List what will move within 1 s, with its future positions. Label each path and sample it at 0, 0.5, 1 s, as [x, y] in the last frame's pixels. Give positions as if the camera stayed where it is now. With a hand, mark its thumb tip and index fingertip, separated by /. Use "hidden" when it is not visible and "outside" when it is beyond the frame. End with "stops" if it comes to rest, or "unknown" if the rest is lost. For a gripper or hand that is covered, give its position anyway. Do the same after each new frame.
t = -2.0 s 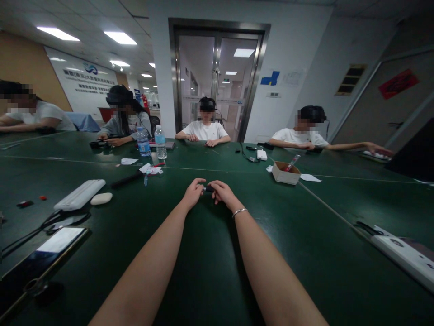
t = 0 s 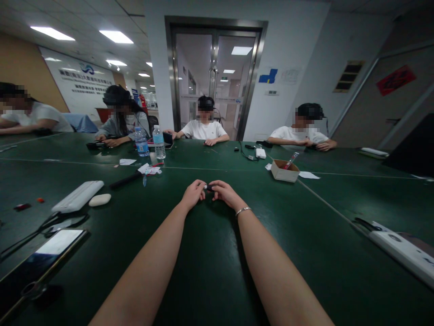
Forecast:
left hand: [205, 183]/[206, 186] [201, 181]/[200, 192] [210, 189]/[202, 197]
right hand: [212, 188]/[210, 185] [210, 193]/[208, 186] [204, 200]/[205, 194]

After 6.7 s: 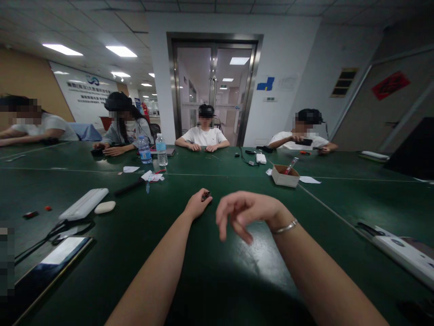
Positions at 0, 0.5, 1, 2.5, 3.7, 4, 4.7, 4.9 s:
right hand: [235, 223]/[219, 223] [212, 195]/[210, 193] stops

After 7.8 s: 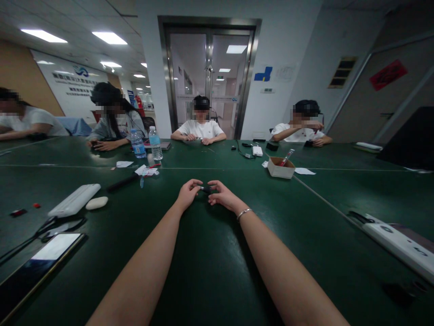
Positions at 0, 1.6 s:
right hand: [207, 194]/[208, 185] [201, 200]/[205, 195]

